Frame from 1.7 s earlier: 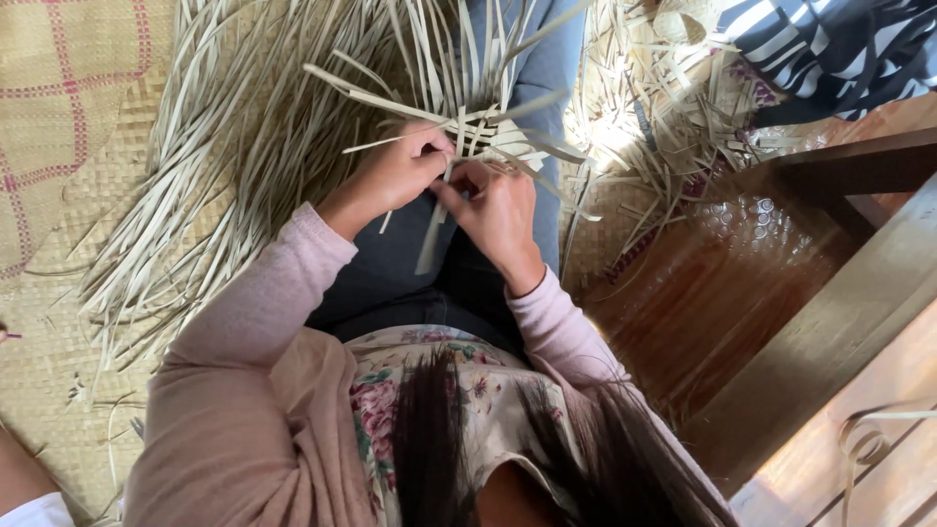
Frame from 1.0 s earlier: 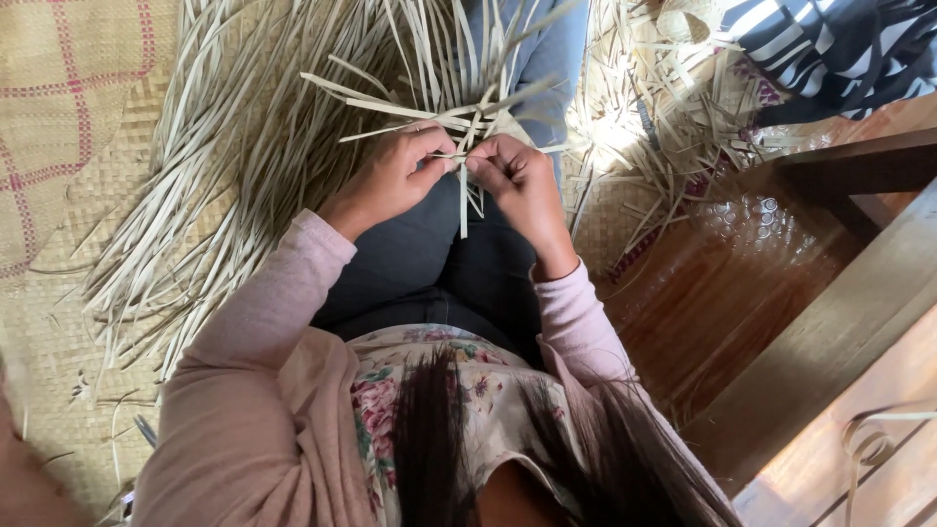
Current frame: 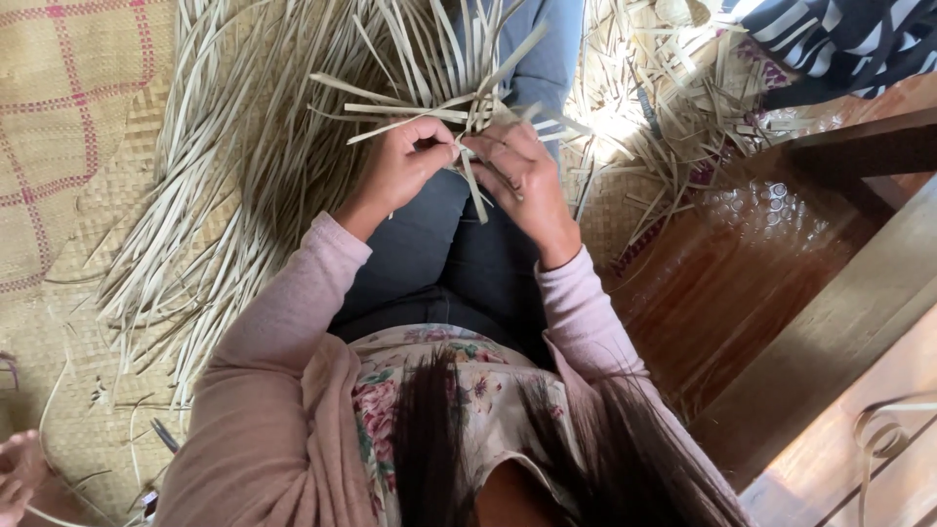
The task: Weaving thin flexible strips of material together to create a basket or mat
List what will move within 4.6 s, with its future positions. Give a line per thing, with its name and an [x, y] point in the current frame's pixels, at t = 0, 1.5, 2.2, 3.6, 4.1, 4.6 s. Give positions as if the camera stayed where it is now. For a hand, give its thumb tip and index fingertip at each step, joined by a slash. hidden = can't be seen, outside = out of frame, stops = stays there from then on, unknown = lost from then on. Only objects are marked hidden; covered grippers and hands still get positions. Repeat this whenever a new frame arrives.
left hand: [451, 153]/[453, 159] [460, 154]/[460, 158] [472, 144]/[463, 143] [465, 155]/[478, 145] [431, 151]/[438, 149] [434, 153]/[435, 161]
right hand: [460, 163]/[462, 145] [463, 153]/[480, 158] [473, 159]/[465, 160] [477, 150]/[482, 148] [468, 162]/[457, 145] [476, 164]/[449, 165]

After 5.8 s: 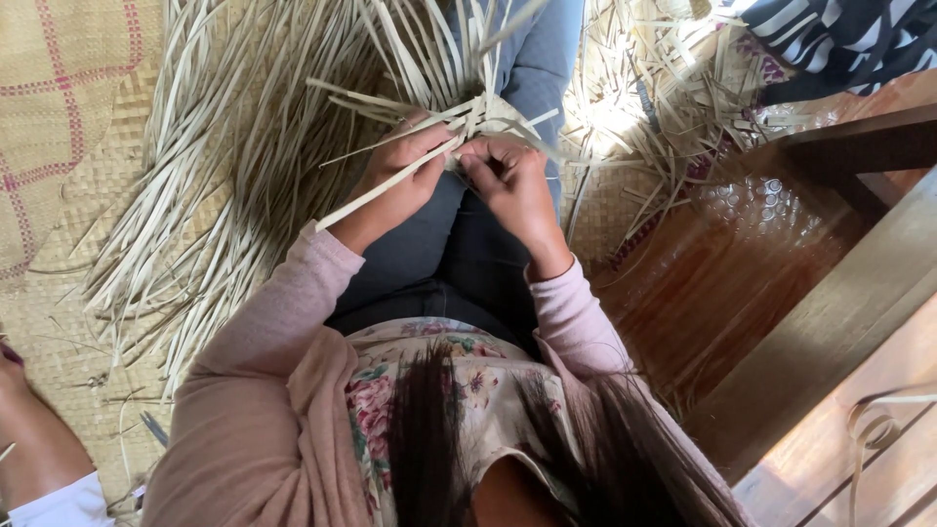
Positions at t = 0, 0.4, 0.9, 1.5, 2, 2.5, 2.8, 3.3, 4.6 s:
left hand: [445, 143]/[457, 147] [457, 154]/[453, 149] [450, 145]/[451, 130] [455, 150]/[445, 156] [455, 145]/[458, 147] [461, 149]/[460, 157] [461, 144]/[462, 147] [464, 138]/[460, 166] [466, 145]/[474, 136]
right hand: [463, 159]/[458, 162] [474, 143]/[477, 146] [493, 131]/[487, 112] [462, 151]/[458, 153] [468, 164]/[465, 157] [468, 132]/[470, 133] [470, 136]/[475, 138] [483, 160]/[472, 151] [485, 146]/[485, 143]

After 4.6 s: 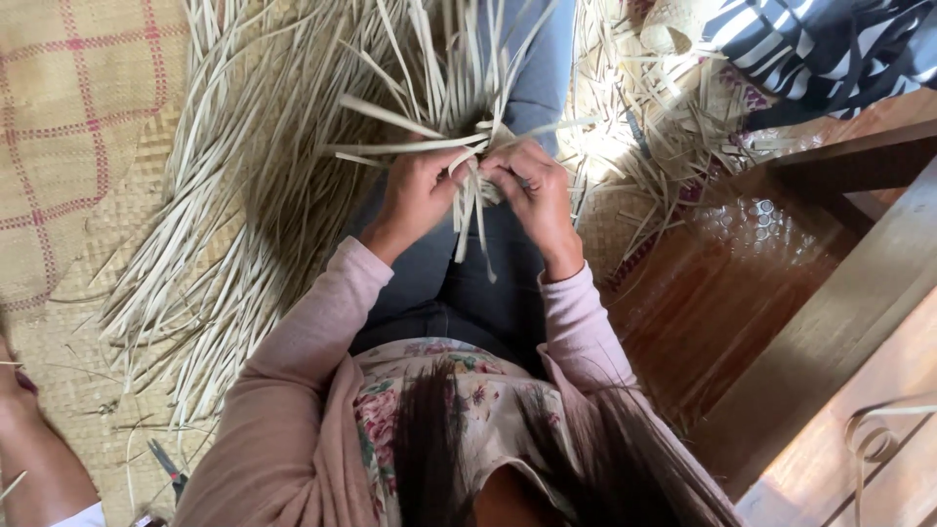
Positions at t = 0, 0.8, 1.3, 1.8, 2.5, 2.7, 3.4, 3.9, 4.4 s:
left hand: [465, 168]/[472, 160] [446, 158]/[439, 170] [452, 162]/[457, 167] [456, 174]/[464, 172] [453, 171]/[446, 187] [454, 168]/[441, 191] [456, 168]/[456, 171] [461, 161]/[464, 168] [474, 155]/[464, 153]
right hand: [482, 168]/[482, 165] [468, 165]/[454, 167] [468, 183]/[463, 179] [472, 166]/[472, 167] [475, 171]/[469, 161] [473, 168]/[464, 164] [474, 169]/[462, 170] [469, 160]/[479, 138] [483, 172]/[472, 173]

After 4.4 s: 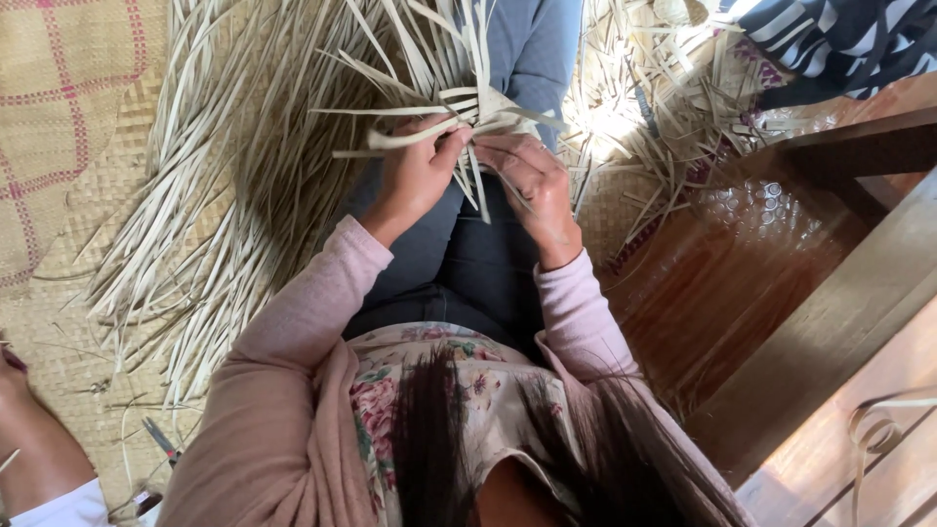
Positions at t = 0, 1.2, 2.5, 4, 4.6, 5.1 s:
left hand: [475, 136]/[464, 134] [465, 136]/[472, 136] [452, 148]/[460, 147] [466, 154]/[463, 168] [466, 158]/[455, 173] [451, 146]/[450, 156]
right hand: [485, 155]/[472, 156] [480, 127]/[470, 123] [447, 170]/[463, 161] [459, 165]/[477, 133] [476, 151]/[471, 154] [453, 182]/[458, 165]

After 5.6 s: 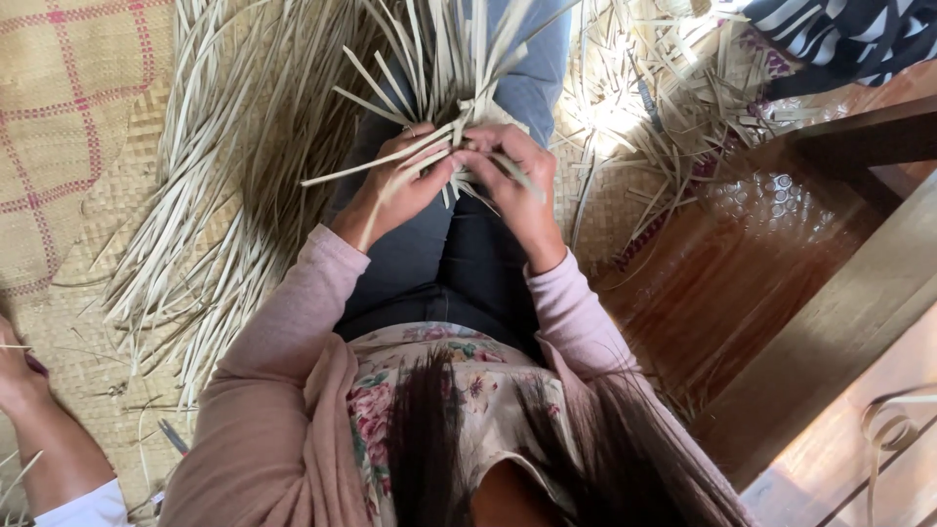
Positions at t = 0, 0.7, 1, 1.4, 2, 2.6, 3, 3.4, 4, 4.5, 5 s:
left hand: [456, 150]/[445, 165] [460, 147]/[450, 159] [466, 154]/[465, 163] [460, 153]/[458, 162] [461, 159]/[461, 161] [468, 159]/[473, 161] [456, 134]/[448, 155] [458, 150]/[445, 161] [461, 166]/[450, 171] [436, 151]/[445, 152] [446, 160]/[448, 162]
right hand: [455, 153]/[468, 138] [468, 175]/[463, 168] [481, 165]/[471, 165] [485, 156]/[480, 159] [470, 155]/[481, 148] [473, 153]/[481, 160] [478, 154]/[467, 150] [461, 165]/[464, 154] [428, 202]/[461, 197] [459, 164]/[452, 163] [471, 153]/[475, 155]

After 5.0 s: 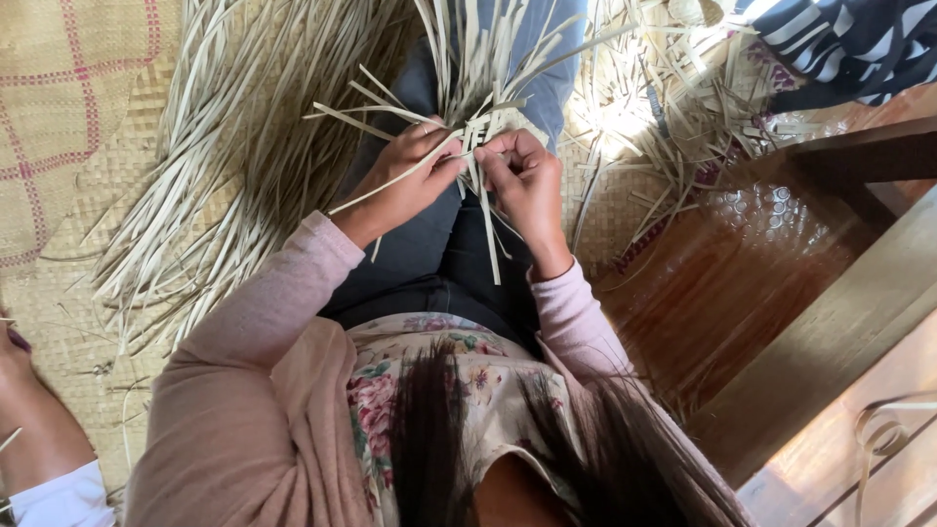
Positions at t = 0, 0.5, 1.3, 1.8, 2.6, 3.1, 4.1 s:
left hand: [456, 158]/[459, 160] [460, 152]/[458, 159] [462, 154]/[462, 158] [468, 156]/[468, 160] [479, 159]/[467, 168] [480, 146]/[465, 150] [484, 148]/[477, 148]
right hand: [481, 153]/[486, 155] [480, 164]/[474, 149] [472, 163]/[467, 160] [488, 153]/[478, 149] [485, 165]/[492, 161] [499, 175]/[482, 158] [488, 157]/[486, 159]

